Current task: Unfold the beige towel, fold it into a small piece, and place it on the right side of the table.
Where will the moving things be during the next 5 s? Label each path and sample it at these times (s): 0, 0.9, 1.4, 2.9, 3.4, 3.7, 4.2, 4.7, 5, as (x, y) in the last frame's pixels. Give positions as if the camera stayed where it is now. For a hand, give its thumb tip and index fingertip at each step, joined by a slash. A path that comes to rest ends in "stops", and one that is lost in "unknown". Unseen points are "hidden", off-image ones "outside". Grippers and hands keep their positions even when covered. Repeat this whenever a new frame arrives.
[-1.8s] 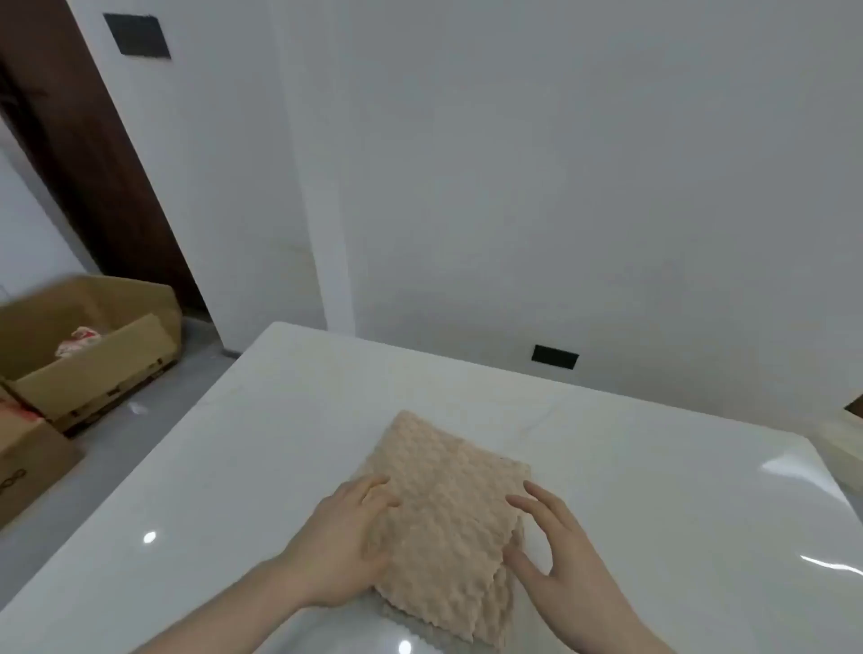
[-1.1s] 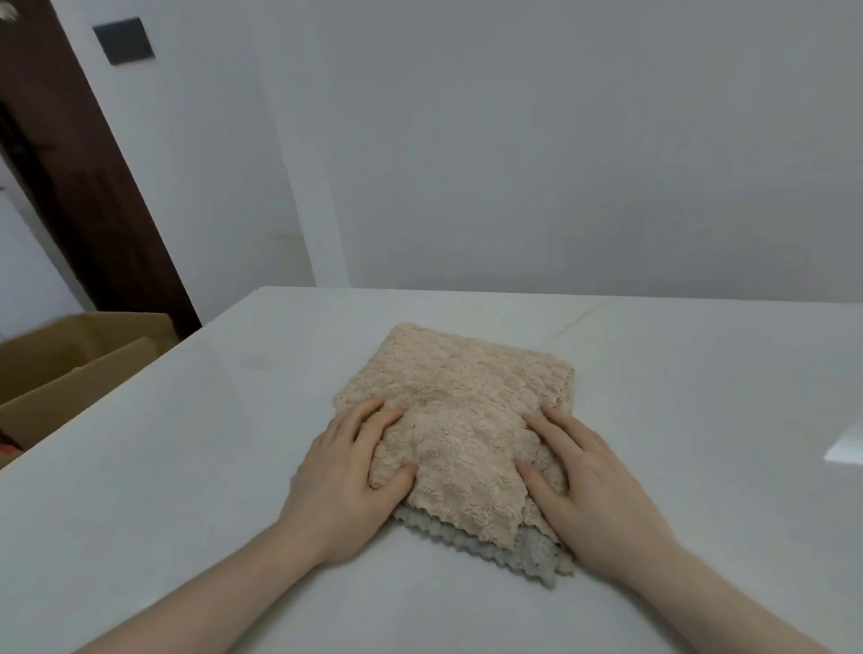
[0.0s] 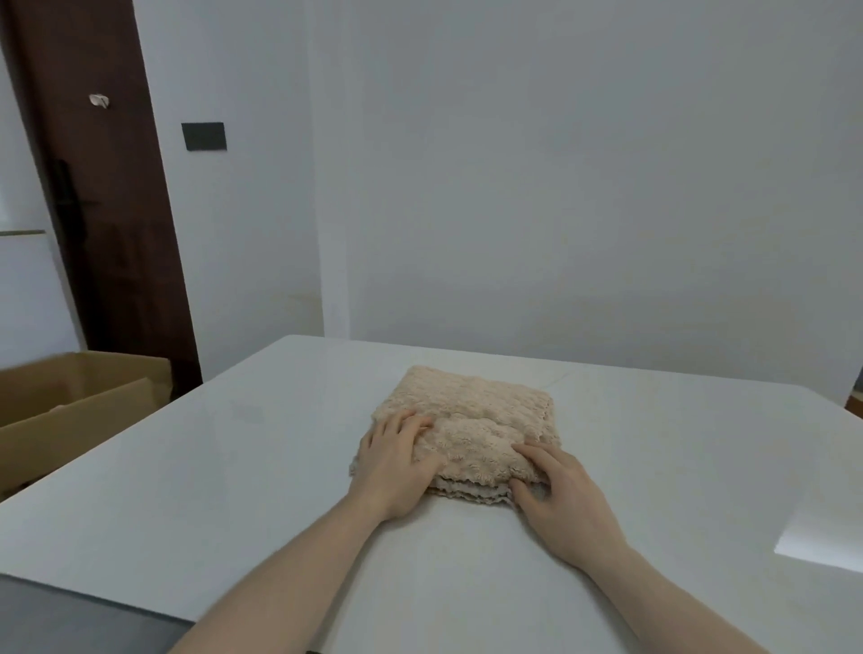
beige textured towel: (465, 425) (468, 419) (483, 397) (485, 509) (492, 535) (493, 552) (495, 557) (480, 550) (491, 556)
left hand: (438, 454)/(437, 423) (410, 442)/(428, 430) (401, 366)/(417, 363) (388, 394)/(405, 400) (388, 470)/(392, 473) (378, 575)/(389, 568) (409, 587)/(369, 589) (537, 578)/(516, 507) (497, 575)/(476, 502)
right hand: (513, 483)/(514, 449) (531, 468)/(518, 463) (545, 429)/(530, 425) (575, 416)/(577, 438) (598, 509)/(580, 509) (618, 612)/(586, 600) (608, 604)/(596, 618) (549, 558)/(558, 498) (548, 561)/(565, 500)

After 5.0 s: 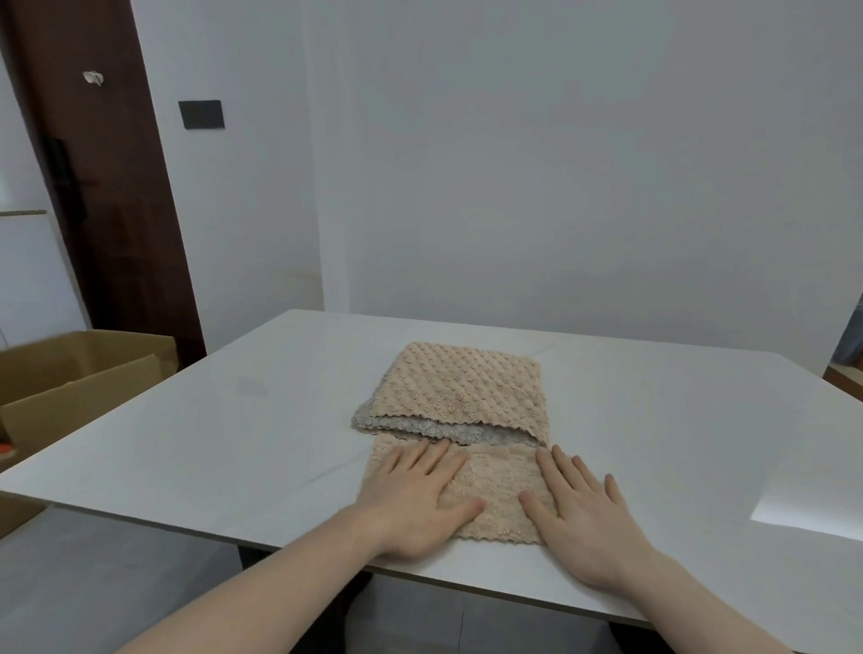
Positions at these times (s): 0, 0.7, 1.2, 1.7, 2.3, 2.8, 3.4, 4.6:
beige textured towel: (479, 491) (482, 489) (401, 490) (406, 482) (414, 472) (416, 399) (460, 261) outside
left hand: (482, 497)/(465, 444) (397, 473)/(408, 437) (366, 439)/(394, 439) (375, 452)/(395, 427) (390, 455)/(377, 430) (383, 465)/(380, 408) (417, 387)/(411, 387) outside/(816, 306)
right hand: (526, 487)/(544, 441) (544, 448)/(558, 461) (407, 436)/(401, 444) (429, 487)/(430, 443) (446, 476)/(466, 435) (441, 486)/(464, 431) (502, 380)/(495, 376) outside

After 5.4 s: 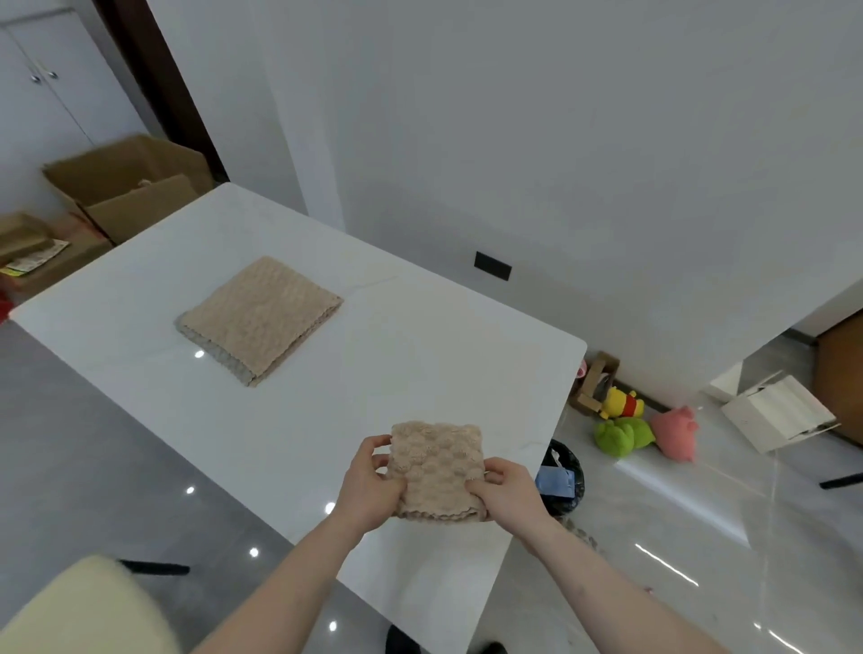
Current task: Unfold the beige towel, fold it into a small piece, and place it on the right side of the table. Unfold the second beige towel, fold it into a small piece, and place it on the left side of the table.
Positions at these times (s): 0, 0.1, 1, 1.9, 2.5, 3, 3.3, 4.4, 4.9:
beige textured towel: (437, 469) (447, 467) (533, 354) stops
left hand: (402, 479)/(397, 443) (415, 468)/(405, 438) (521, 370)/(518, 356) (493, 384)/(492, 365) (398, 546)/(402, 510) (329, 549)/(330, 501) (264, 515)/(274, 469) (144, 362)/(160, 338) (152, 337)/(188, 326)
right hand: (469, 489)/(465, 482) (480, 484)/(474, 478) (553, 361)/(551, 357) (539, 361)/(554, 371) (453, 536)/(462, 507) (409, 531)/(412, 498) (340, 507)/(346, 471) (203, 378)/(223, 355) (180, 361)/(210, 349)

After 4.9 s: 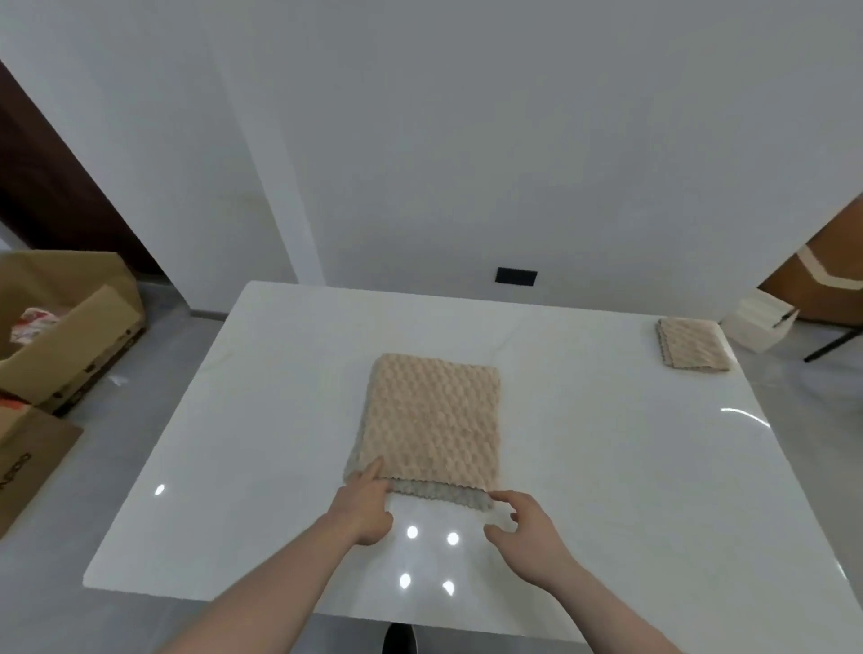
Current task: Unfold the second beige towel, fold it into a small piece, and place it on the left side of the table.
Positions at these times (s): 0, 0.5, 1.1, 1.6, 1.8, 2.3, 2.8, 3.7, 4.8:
beige textured towel: (431, 419) (436, 415) (463, 404) (450, 481) (471, 521) (453, 510) (462, 499) (455, 498) (458, 485)
left hand: (383, 512)/(396, 476) (380, 470)/(400, 454) (464, 338)/(474, 330) (468, 429)/(458, 437) (468, 437)/(460, 443) (432, 456)/(426, 457) (407, 465)/(406, 475) (389, 522)/(398, 528) (474, 556)/(472, 509)
right hand: (489, 526)/(490, 492) (483, 523)/(485, 492) (455, 444)/(490, 405) (524, 477)/(521, 497) (508, 486)/(506, 489) (497, 483)/(496, 490) (523, 493)/(523, 507) (524, 555)/(520, 559) (491, 546)/(511, 505)

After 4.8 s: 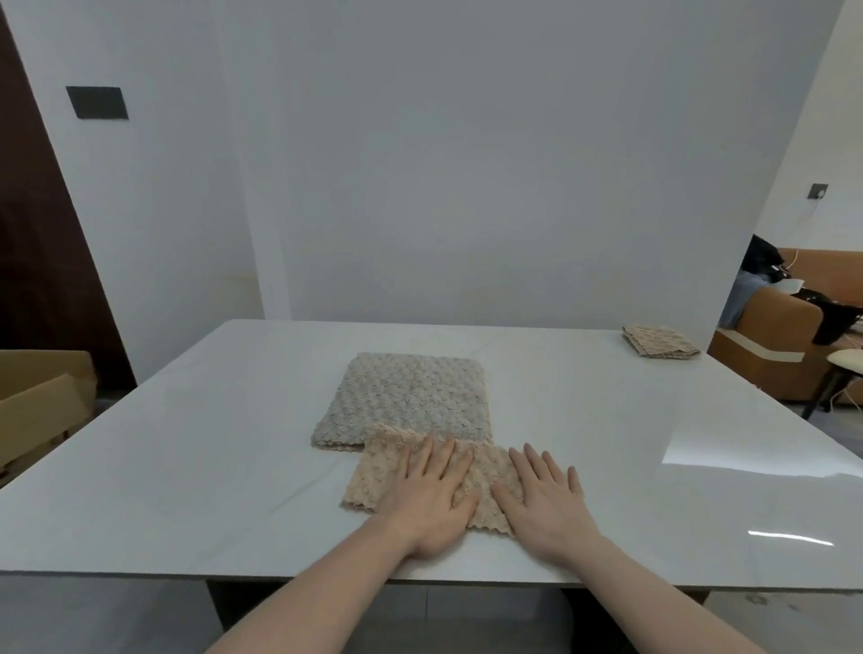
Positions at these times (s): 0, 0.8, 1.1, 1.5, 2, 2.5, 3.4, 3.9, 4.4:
beige textured towel: (452, 480) (455, 481) (470, 469) (433, 471) (409, 474) (419, 478) (425, 474) (425, 467) (455, 411)
left hand: (477, 488)/(469, 443) (389, 464)/(379, 417) (389, 467)/(389, 429) (379, 466)/(388, 430) (377, 450)/(389, 442) (394, 463)/(399, 441) (398, 475)/(385, 440) (399, 486)/(386, 448) (414, 431)/(401, 412)
right hand: (498, 481)/(515, 444) (522, 480)/(526, 474) (527, 433)/(534, 441) (452, 429)/(456, 423) (408, 466)/(401, 444) (441, 488)/(447, 446) (450, 488)/(461, 447) (456, 487)/(461, 451) (502, 426)/(491, 398)

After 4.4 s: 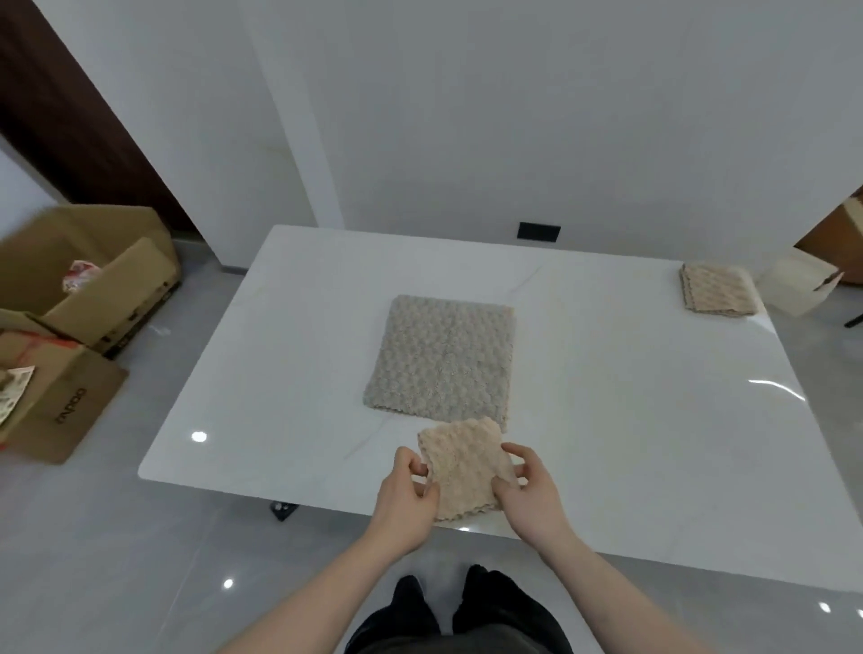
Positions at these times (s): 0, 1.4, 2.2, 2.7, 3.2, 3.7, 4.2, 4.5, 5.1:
beige textured towel: (465, 468) (216, 416) (132, 369) (112, 351) (149, 315) (213, 268) (260, 234) (288, 228) (292, 242)
left hand: (432, 482)/(423, 477) (165, 440)/(167, 420) (78, 380)/(82, 363) (52, 352)/(61, 339) (94, 311)/(101, 299) (175, 257)/(182, 250) (224, 229)/(237, 223) (250, 229)/(266, 221) (221, 241)/(241, 238)
right hand: (499, 483)/(497, 450) (220, 418)/(228, 391) (130, 365)/(142, 345) (92, 349)/(115, 334) (137, 317)/(156, 305) (202, 263)/(219, 255) (253, 229)/(265, 220) (284, 225)/(295, 218) (261, 240)/(283, 228)

